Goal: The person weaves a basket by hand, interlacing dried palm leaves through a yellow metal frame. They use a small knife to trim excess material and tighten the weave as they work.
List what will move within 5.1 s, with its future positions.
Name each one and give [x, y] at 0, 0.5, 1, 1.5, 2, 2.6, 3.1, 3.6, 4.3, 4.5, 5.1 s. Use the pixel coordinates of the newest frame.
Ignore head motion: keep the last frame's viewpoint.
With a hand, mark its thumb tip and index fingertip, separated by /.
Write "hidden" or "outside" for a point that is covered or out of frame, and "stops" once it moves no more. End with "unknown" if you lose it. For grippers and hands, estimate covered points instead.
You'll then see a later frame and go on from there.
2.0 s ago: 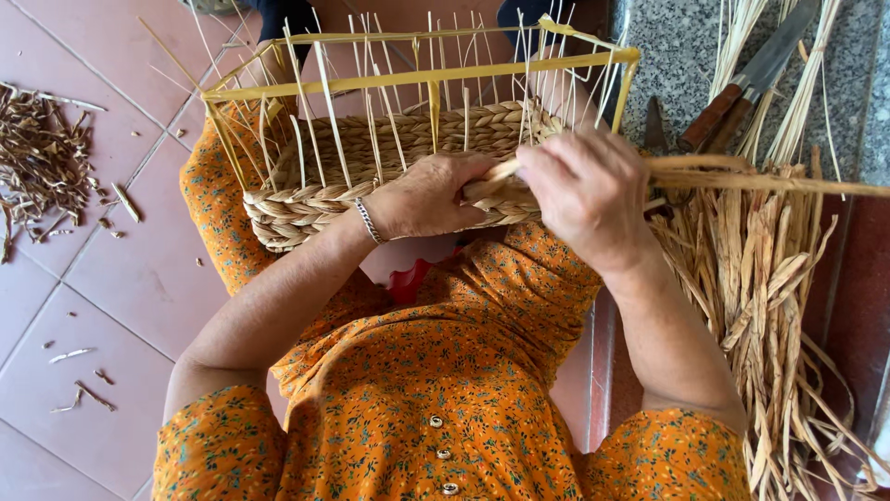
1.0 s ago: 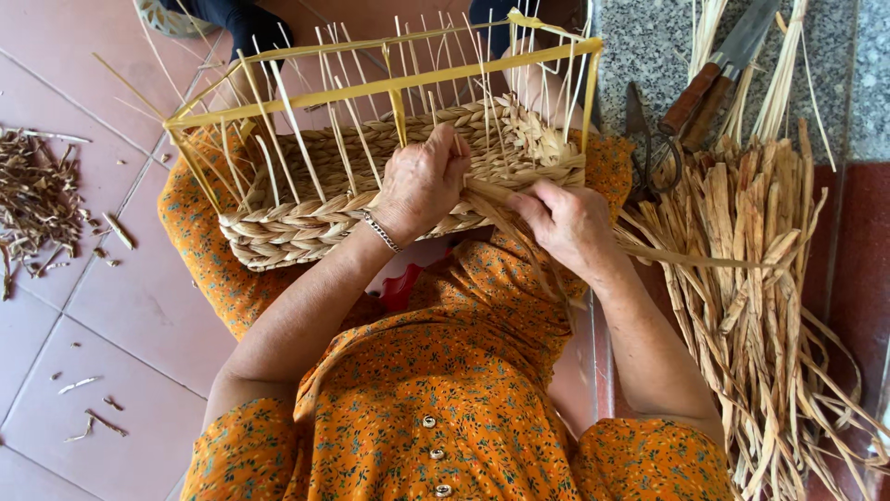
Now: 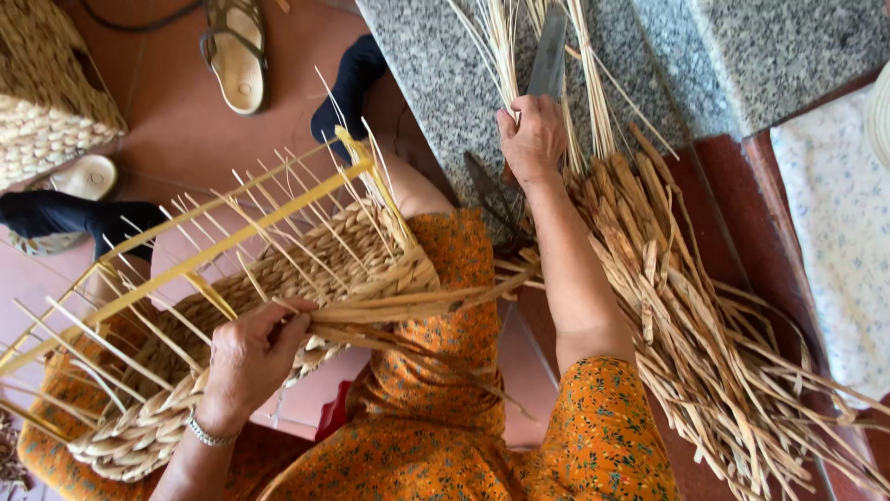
woven basket with yellow frame: [236, 317] [237, 303] [229, 310] [231, 301] [231, 301] [231, 301] [231, 301] [231, 301] [239, 296] [246, 290] [246, 289]
tied bundle of thin pale sticks: [503, 63] [541, 46] [596, 3] [374, 124] [364, 163] [404, 158] [422, 128] [445, 156] stops
single long pale stick: hidden hidden hidden hidden [289, 134] [346, 191] [270, 152] [277, 188] [403, 165] [400, 177] [344, 208]
left hand: [306, 317]/[308, 301] [316, 312]/[316, 295] [304, 299]/[290, 263] [344, 243]/[331, 228] [320, 211]/[284, 186] [272, 198]/[273, 184] [117, 136]/[55, 132] [68, 148]/[17, 155] [329, 310]/[314, 286] [363, 327]/[368, 301] [355, 344]/[352, 328]
right hand: [491, 101]/[511, 94] [530, 76]/[531, 73] outside [433, 179]/[437, 171] [416, 201]/[424, 189] [425, 190]/[422, 183] [437, 143]/[434, 133] [446, 163]/[438, 158] [399, 194]/[397, 196] [392, 211]/[394, 202] [347, 251]/[346, 256]

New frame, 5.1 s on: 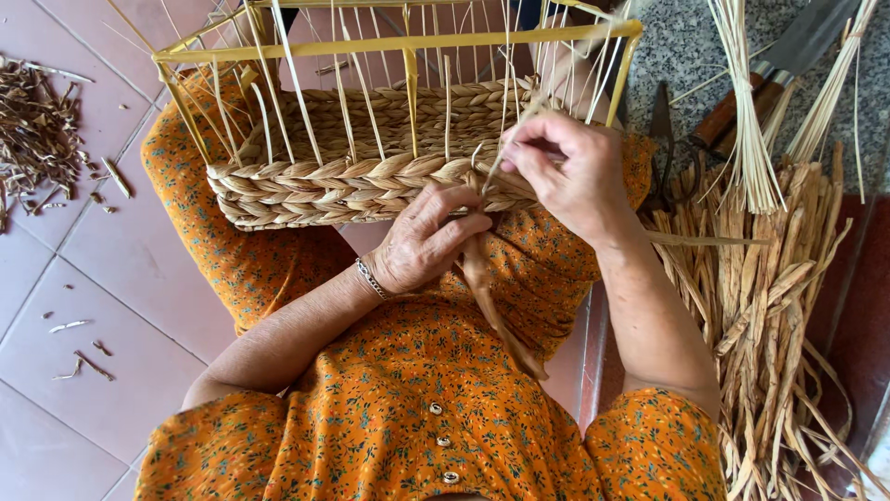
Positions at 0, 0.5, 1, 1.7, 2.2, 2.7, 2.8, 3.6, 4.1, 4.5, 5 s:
woven basket with yellow frame: [400, 125] [399, 119] [400, 116] [398, 117] [398, 120] [397, 115] [399, 114] [398, 121] [387, 141] [390, 140] [391, 127]
single long pale stick: [549, 90] [543, 56] [527, 55] [475, 70] [461, 43] [456, 35] [461, 35] [469, 52] [441, 44] [439, 47] [456, 57]
dried leaf strand: hidden hidden hidden hidden hidden hidden hidden hidden [740, 336] [784, 388] [703, 216]
left hand: [468, 235]/[485, 219] [489, 155]/[477, 147] [490, 150]/[486, 148] [456, 152]/[451, 122] [489, 158]/[497, 139] [519, 185]/[499, 163] [520, 174]/[501, 154] [493, 149]/[486, 143] [488, 165]/[488, 157] [484, 170]/[485, 164] [486, 176]/[487, 171]
right hand: [515, 139]/[511, 143] [506, 119]/[506, 119] [516, 211]/[512, 214] [545, 168]/[573, 168] [567, 169]/[585, 160] [572, 162]/[579, 161] [576, 160]/[578, 160] [545, 173]/[566, 174] [733, 210]/[734, 218] [799, 269]/[813, 269] [588, 175]/[588, 166]

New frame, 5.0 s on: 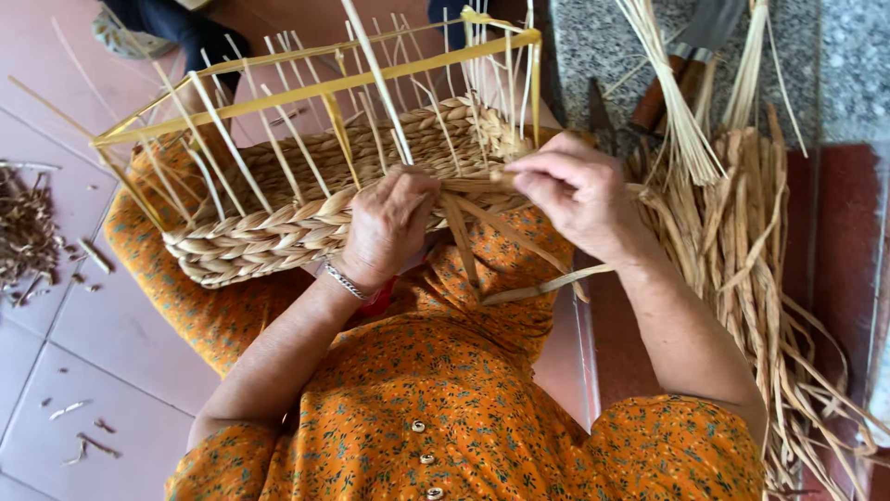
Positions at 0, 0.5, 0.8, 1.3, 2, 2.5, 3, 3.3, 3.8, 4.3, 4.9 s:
dried leaf strand: [633, 191] [584, 179] [580, 173] [588, 176] [658, 158] [630, 190] hidden hidden hidden hidden hidden
left hand: [433, 189]/[432, 184] [432, 211]/[431, 203] [434, 158]/[425, 131] [452, 168]/[448, 172] [485, 216]/[471, 192] [456, 191]/[461, 189] [466, 152]/[458, 130] [464, 153]/[450, 114] [470, 190]/[489, 162] [501, 176]/[487, 152] [479, 158]/[472, 154]
right hand: [523, 172]/[521, 163] [453, 186]/[474, 180] [465, 178]/[479, 173] [486, 214]/[501, 208] [501, 165]/[514, 179] [476, 162]/[506, 155] [531, 189]/[535, 187] [530, 221]/[563, 188] [543, 149]/[555, 144] [557, 151]/[558, 146] [509, 176]/[523, 175]

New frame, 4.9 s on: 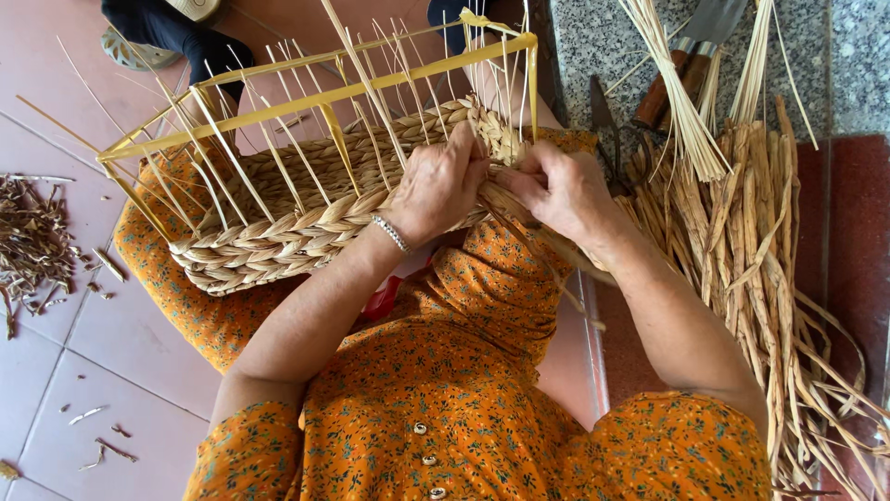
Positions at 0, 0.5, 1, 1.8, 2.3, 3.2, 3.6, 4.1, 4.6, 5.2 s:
woven basket with yellow frame: [334, 167] [331, 166] [331, 163] [333, 166] [332, 165] [335, 163] [330, 165] [339, 159] [355, 152] [339, 168]
single long pale stick: [370, 89] [371, 95] [367, 88] [362, 81] [362, 85] [364, 94] [373, 108] [378, 102] stops
left hand: [479, 159]/[472, 156] [480, 150]/[488, 144] [486, 195]/[513, 166] [506, 187]/[505, 175] [486, 166]/[485, 165] [500, 153]/[487, 152] [504, 152]/[501, 126] [502, 145]/[511, 114] [419, 182]/[433, 149] [534, 132]/[525, 123]
right hand: [509, 176]/[524, 176] [514, 232]/[543, 198] [554, 166]/[553, 154] [541, 164]/[548, 141] [528, 165]/[550, 169] [535, 170]/[549, 165] [554, 219]/[570, 187] [564, 130]/[562, 128] [576, 128]/[583, 121] [580, 87]/[599, 86]

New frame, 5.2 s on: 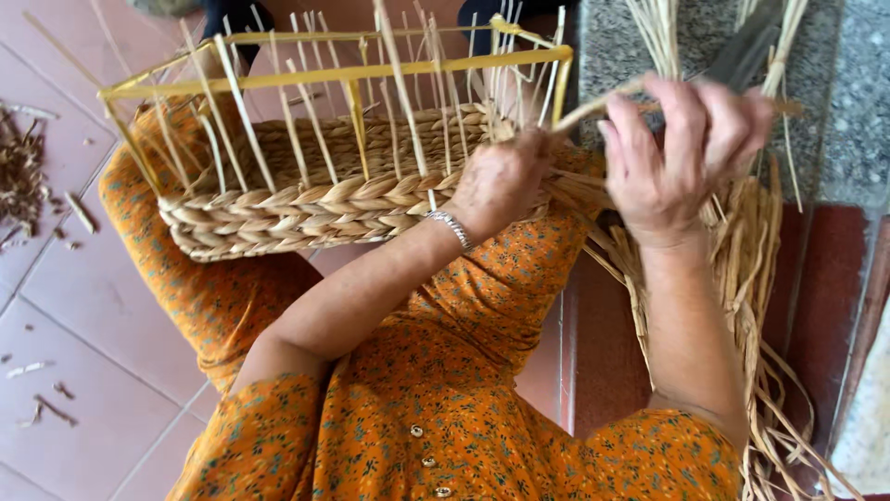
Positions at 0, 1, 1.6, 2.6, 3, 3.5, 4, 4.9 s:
woven basket with yellow frame: [348, 156] [338, 153] [346, 151] [424, 85] [423, 136] [432, 156] [428, 148] [421, 156]
single long pale stick: [403, 97] [385, 77] [391, 63] [320, 25] [255, 82] hidden hidden hidden
left hand: [548, 153]/[540, 143] [512, 166]/[530, 149] [550, 161]/[530, 160] [305, 137]/[306, 141] [300, 184]/[296, 187] [337, 184]/[328, 194] [318, 196]/[336, 198] [343, 199]/[331, 185]
right hand: [605, 119]/[624, 121] [587, 123]/[563, 124] [668, 121]/[642, 136] [562, 145]/[557, 145] [572, 225]/[569, 225] [326, 283]/[272, 262] [342, 177]/[345, 170] [366, 225]/[373, 166]

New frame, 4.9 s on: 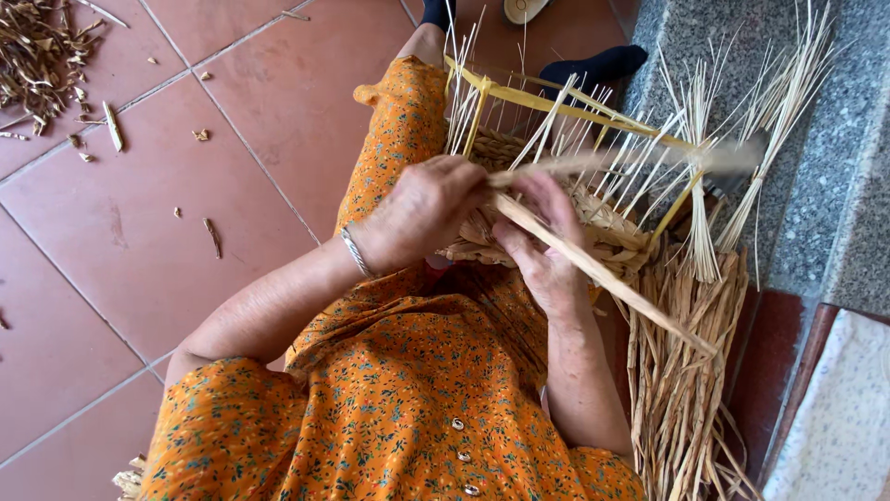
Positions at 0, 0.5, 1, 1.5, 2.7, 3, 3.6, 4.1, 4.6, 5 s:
woven basket with yellow frame: [570, 181] [571, 184] [565, 181] [566, 189] [563, 191] [558, 190] [548, 187] [547, 197] [518, 213] [500, 209]
left hand: [484, 197]/[480, 183] [482, 206]/[490, 187] [477, 223]/[469, 211] [484, 192]/[470, 185] [495, 197]/[502, 177] [489, 205]/[499, 196] [511, 244]/[503, 217] [495, 228]/[493, 217] [460, 222]/[468, 206] [442, 219]/[446, 207]
right hand: [498, 222]/[519, 178] [478, 230]/[472, 227] [500, 208]/[514, 195] [492, 227]/[509, 235] [515, 218]/[533, 222] [532, 218]/[539, 218] [537, 220]/[542, 212] [510, 215]/[535, 235] [582, 315]/[572, 320] [599, 272]/[605, 269]

